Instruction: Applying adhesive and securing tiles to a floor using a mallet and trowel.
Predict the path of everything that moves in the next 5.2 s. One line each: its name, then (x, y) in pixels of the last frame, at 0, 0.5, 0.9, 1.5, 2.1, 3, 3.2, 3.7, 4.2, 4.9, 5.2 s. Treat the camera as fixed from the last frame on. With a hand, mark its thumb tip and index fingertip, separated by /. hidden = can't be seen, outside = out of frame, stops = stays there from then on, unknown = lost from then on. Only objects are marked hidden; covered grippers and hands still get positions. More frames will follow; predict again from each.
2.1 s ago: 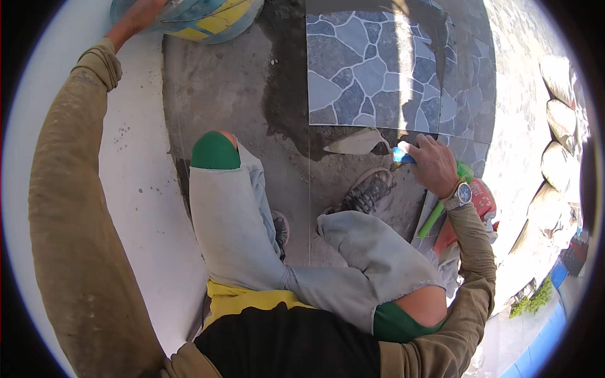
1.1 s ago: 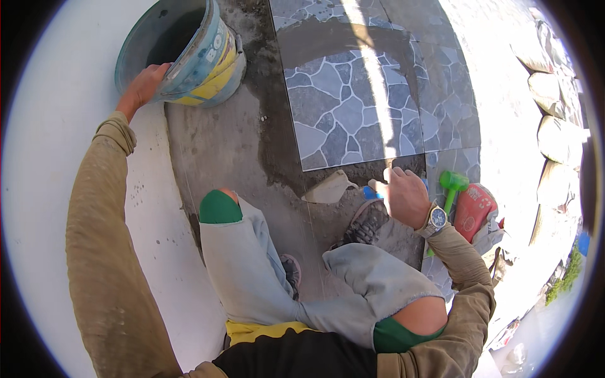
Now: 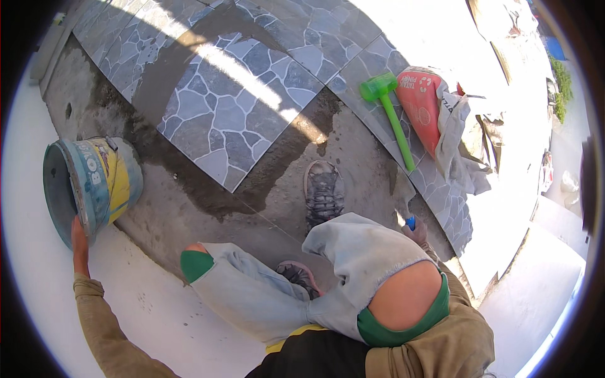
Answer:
pointed steel trowel with blue handle: (402, 201) (393, 179) (371, 167) (353, 92) (345, 77) (358, 97) (333, 90) (297, 25) (330, 91) (258, 21) (339, 75)
left hand: (76, 215)/(81, 211) (72, 215)/(80, 210) (74, 215)/(79, 212) (76, 212)/(82, 209) (78, 214)/(84, 210) (81, 217)/(84, 211) (81, 219)/(85, 212) stops
right hand: (404, 225)/(406, 220) (401, 210)/(405, 205) (386, 194)/(389, 187) (369, 125)/(374, 123) (362, 110)/(370, 104) (359, 113)/(367, 120) (336, 108)/(343, 116) (304, 49)/(315, 47) (353, 118)/(353, 102) (274, 36)/(283, 31) (342, 91)/(348, 102)

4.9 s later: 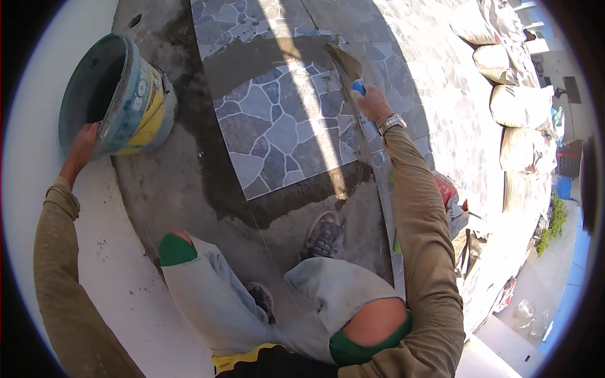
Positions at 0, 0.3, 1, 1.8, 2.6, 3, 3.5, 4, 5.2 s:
pointed steel trowel with blue handle: (351, 72) (386, 153) (391, 153) (375, 168) (355, 97) (348, 58) (334, 54) (338, 53) (339, 44)
left hand: (94, 135)/(99, 122) (90, 133)/(95, 121) (89, 134)/(95, 123) (86, 121)/(90, 120) (93, 136)/(98, 125) (96, 135)/(100, 124) (94, 140)/(98, 131) (98, 134)/(102, 128) (102, 133)/(107, 121)
right hand: (356, 92)/(362, 92) (382, 167)/(381, 177) (384, 166)/(384, 178) (372, 187)/(375, 196) (352, 100)/(348, 113) (340, 69)/(346, 67) (330, 64)/(339, 69) (335, 69)/(342, 74) (333, 55)/(344, 61)

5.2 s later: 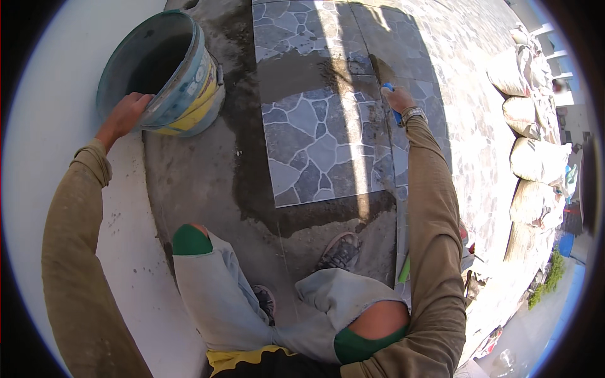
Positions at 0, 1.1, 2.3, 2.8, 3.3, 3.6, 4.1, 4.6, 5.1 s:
pointed steel trowel with blue handle: (385, 77) (361, 92) (307, 80) (326, 177) (372, 285) (374, 264) (382, 133) (340, 101) (391, 90)
left hand: (143, 109)/(150, 99) (145, 106)/(152, 97) (149, 103)/(156, 95) (130, 96)/(135, 95) (123, 88)/(126, 86) (132, 96)/(136, 95) (145, 105)/(152, 97) (142, 107)/(150, 99) (138, 110)/(144, 100)
right hand: (378, 87)/(385, 94) (353, 104)/(353, 107) (295, 98)/(304, 97) (338, 213)/(344, 208) (362, 300)/(366, 305) (370, 285)/(371, 287) (381, 149)/(385, 151) (348, 118)/(353, 115) (393, 105)/(397, 107)

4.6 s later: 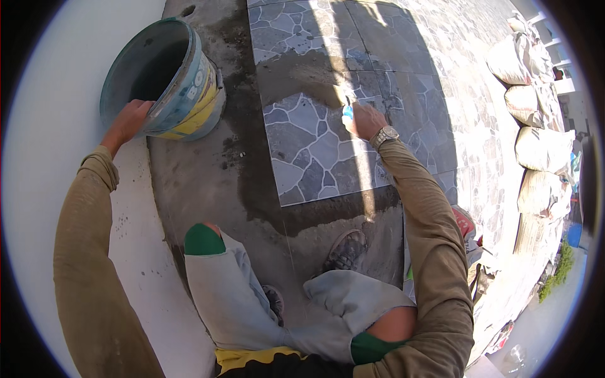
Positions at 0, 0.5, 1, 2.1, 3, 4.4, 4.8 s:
pointed steel trowel with blue handle: (340, 98) (391, 85) (379, 87) (364, 71) (334, 84) (294, 89) (311, 90)
right hand: (349, 115)/(355, 112) (394, 101)/(398, 102) (375, 103)/(378, 105) (364, 82)/(368, 83) (319, 104)/(326, 106) (291, 111)/(300, 107) (311, 109)/(322, 106)

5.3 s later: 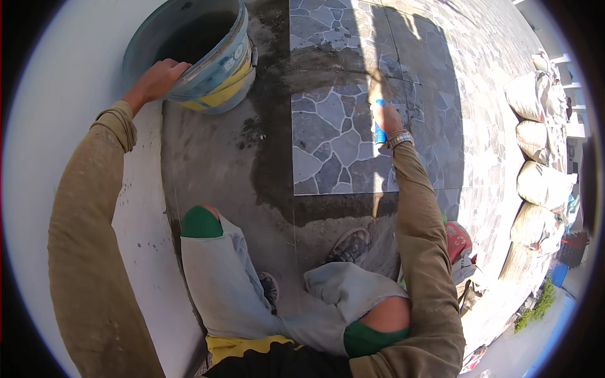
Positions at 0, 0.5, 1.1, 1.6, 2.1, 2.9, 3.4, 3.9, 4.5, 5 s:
pointed steel trowel with blue handle: (378, 94) (331, 98) (406, 172) (359, 72) (346, 56) (356, 69) (355, 75) (338, 87) (327, 78) (335, 184)
left hand: (185, 70)/(193, 64) (181, 74)/(188, 68) (174, 76)/(181, 71) (177, 77)/(185, 69) (181, 77)/(189, 71) (183, 74)/(191, 70) (184, 73)/(192, 69) (183, 72)/(190, 67) (188, 70)/(196, 63) (185, 73)/(187, 71)
right hand: (374, 112)/(377, 113) (322, 118)/(332, 117) (395, 170)/(392, 176) (360, 80)/(362, 85) (336, 72)/(339, 73) (348, 87)/(355, 86) (345, 93)/(354, 92) (332, 106)/(341, 103) (335, 97)/(340, 95) (353, 217)/(352, 201)

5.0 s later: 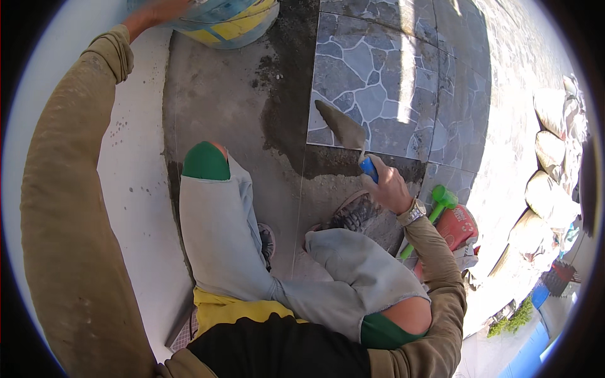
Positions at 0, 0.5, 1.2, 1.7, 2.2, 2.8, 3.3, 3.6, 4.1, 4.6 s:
pointed steel trowel with blue handle: (353, 138) (341, 184) (348, 134) (357, 24) (356, 22) (378, 24) (391, 22) (360, 18) (347, 18) (437, 50)
left hand: (197, 1)/outside outside (183, 5)/outside (189, 3)/outside (190, 2)/outside (185, 2)/outside (185, 3)/outside (187, 1)/outside (176, 2)/(180, 2) outside/(179, 2)
right hand: (367, 177)/(368, 159) (363, 216)/(363, 199) (374, 174)/(380, 161) (384, 50)/(380, 36) (385, 44)/(381, 37) (412, 43)/(407, 39) (430, 49)/(422, 40) (391, 39)/(384, 30) (380, 32)/(381, 33) (462, 73)/(457, 67)

